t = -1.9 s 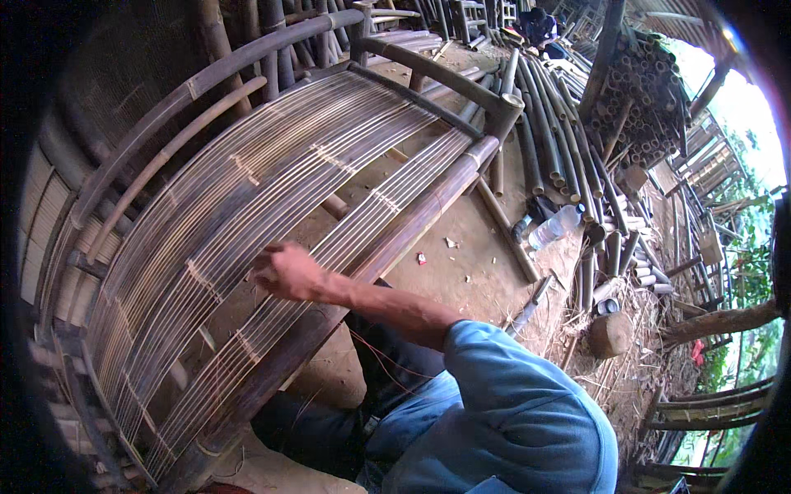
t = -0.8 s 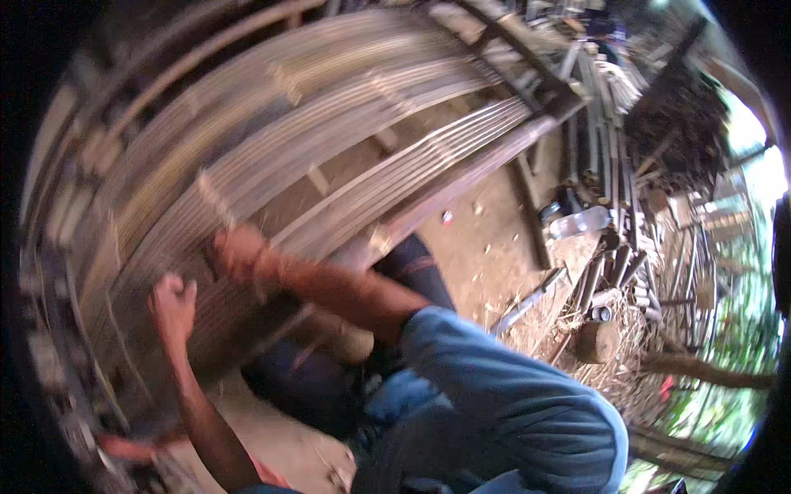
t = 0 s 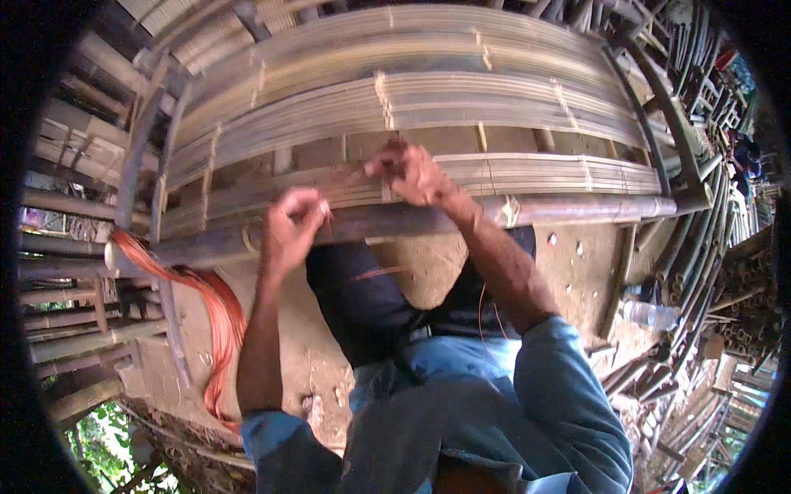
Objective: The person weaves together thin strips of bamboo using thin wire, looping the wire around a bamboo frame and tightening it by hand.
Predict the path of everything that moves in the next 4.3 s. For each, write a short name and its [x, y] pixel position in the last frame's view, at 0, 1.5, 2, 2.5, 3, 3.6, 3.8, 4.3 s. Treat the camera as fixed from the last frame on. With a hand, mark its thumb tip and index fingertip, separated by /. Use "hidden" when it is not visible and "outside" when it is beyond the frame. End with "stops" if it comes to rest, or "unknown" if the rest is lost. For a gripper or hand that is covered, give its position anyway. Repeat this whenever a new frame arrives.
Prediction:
thin orange binding wire: [336, 195] [331, 210] [311, 221] [275, 211] [305, 221] [319, 192] stops
thin orange binding wire: [491, 272] [491, 272] [491, 272] [491, 272] [491, 272] [489, 254] [471, 275] [411, 158]
left hand: [318, 207]/[314, 201] [216, 405]/[205, 403] [288, 260]/[292, 265] [262, 256]/[279, 275] [269, 290]/[280, 295] [495, 249]/[490, 241] [485, 263]/[482, 274] [363, 155]/[354, 159]
right hand: [370, 171]/[369, 168] [375, 164]/[397, 164] [379, 160]/[392, 160] [323, 212]/[326, 195] [337, 237]/[340, 213] [508, 178]/[513, 160] [490, 215]/[495, 171] [482, 154]/[479, 148]

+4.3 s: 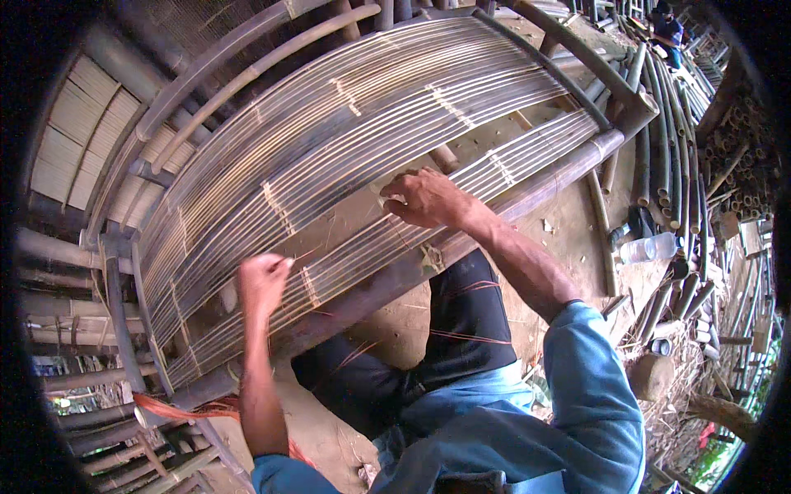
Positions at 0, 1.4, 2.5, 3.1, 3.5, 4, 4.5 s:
thin orange binding wire: [340, 235] [395, 217] [423, 230] [427, 213] [431, 217] [465, 283] [465, 283]
left hand: [291, 261]/[286, 267] [230, 376]/[211, 321] [230, 404]/[208, 369] [380, 212]/[363, 223] [381, 218]/[359, 229] [371, 223]/[355, 242] [355, 226]/[337, 254]
right hand: [394, 209]/[390, 201] [391, 196]/[387, 193] [422, 250]/[430, 221] [411, 197]/[408, 196] [414, 210]/[435, 229] [432, 256]/[437, 237] [509, 138]/[520, 116]

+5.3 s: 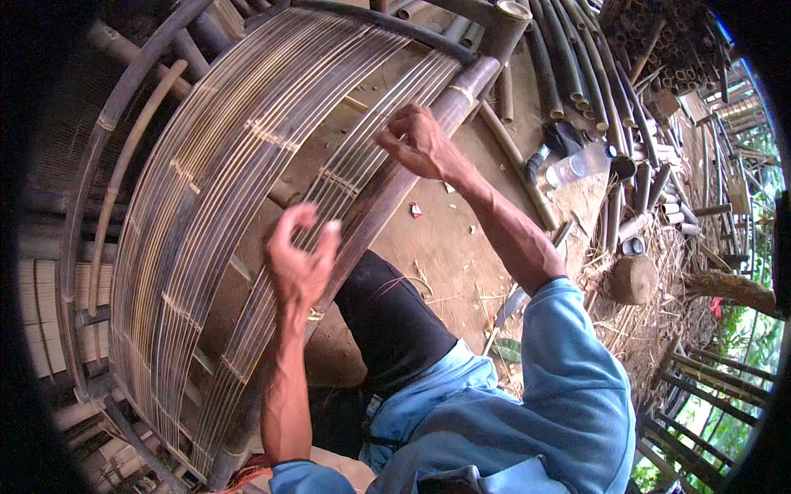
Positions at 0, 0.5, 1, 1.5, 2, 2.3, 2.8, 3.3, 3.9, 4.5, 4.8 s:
thin orange binding wire: [374, 142] [379, 99] [334, 130] [377, 113] [404, 101] [414, 107] [398, 115] [371, 111] [391, 119] [382, 120] [380, 116]
thin bamboo strip: [241, 237] [241, 237] [241, 237] [241, 237] [241, 237] [241, 237] [241, 237] [241, 237] [241, 237] [270, 188] [286, 196]
left hand: [328, 229]/[310, 211] [241, 230]/[247, 233] [332, 137]/[327, 140] [325, 143]/[323, 151] [337, 142]/[333, 157] [337, 139]/[338, 154] [354, 129]/[348, 153] [352, 133]/[348, 154] [347, 137]/[345, 157] [274, 178]/[273, 172] [292, 200]/[286, 187]
right hand: [380, 143]/[389, 143] [396, 87]/[397, 81] [355, 119]/[353, 112] [418, 81]/[410, 81] [735, 202]/[721, 149] [725, 207]/[725, 203] [435, 113]/[447, 88] [403, 68]/[410, 88] [417, 112]/[445, 138] [394, 113]/[414, 129] [396, 111]/[420, 129]

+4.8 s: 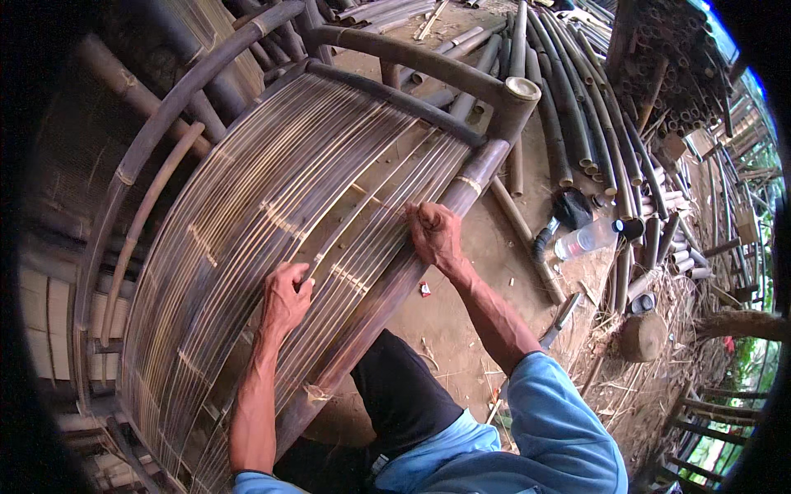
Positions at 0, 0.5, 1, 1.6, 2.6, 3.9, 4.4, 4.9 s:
thin orange binding wire: [393, 211] [366, 226] [375, 189] [389, 213] [411, 209] [370, 222] [440, 272] [356, 294]
thin bamboo strip: [304, 278] [270, 350] stops
left hand: [310, 285]/[305, 272] [354, 301]/[338, 259] [267, 282]/[270, 290] [369, 201]/[367, 199] [350, 230]/[346, 249] [350, 232]/[351, 253] [422, 295]/[408, 295] [513, 459]/[512, 448]
right hand: [408, 207]/[431, 225] [377, 230]/[378, 238] [393, 172]/[391, 168] [391, 196]/[390, 195] [743, 235]/[753, 208] [413, 206]/[426, 230] [489, 271]/[500, 261] [365, 467]/[371, 476]

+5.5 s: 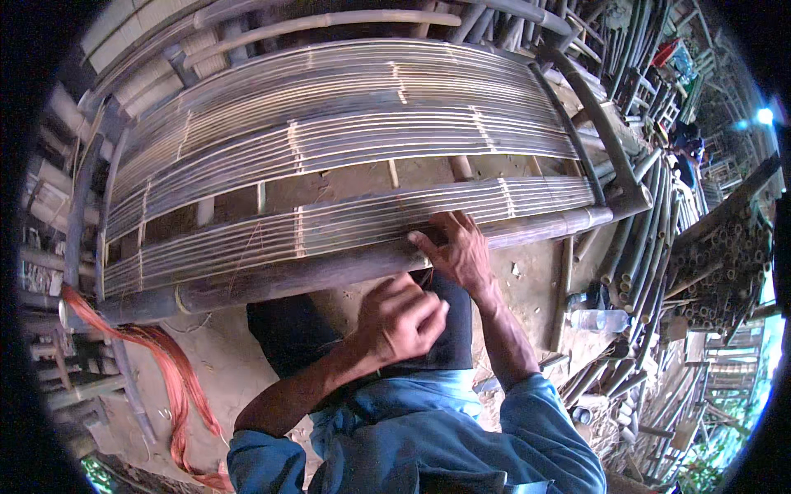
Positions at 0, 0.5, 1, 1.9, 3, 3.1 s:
thin orange binding wire: [418, 253] [398, 229] [408, 206] [407, 209] [413, 213] [414, 214]
left hand: [445, 311]/[435, 310] [395, 262]/[401, 268] [325, 194]/[319, 201] [345, 178]/[343, 182] [366, 194]/[348, 208] [365, 195]/[347, 209]
right hand: [423, 233]/[438, 226] [413, 209]/[403, 205] [414, 180]/[410, 174] [633, 247]/[623, 246] [500, 179]/[502, 170] [494, 177]/[495, 169]

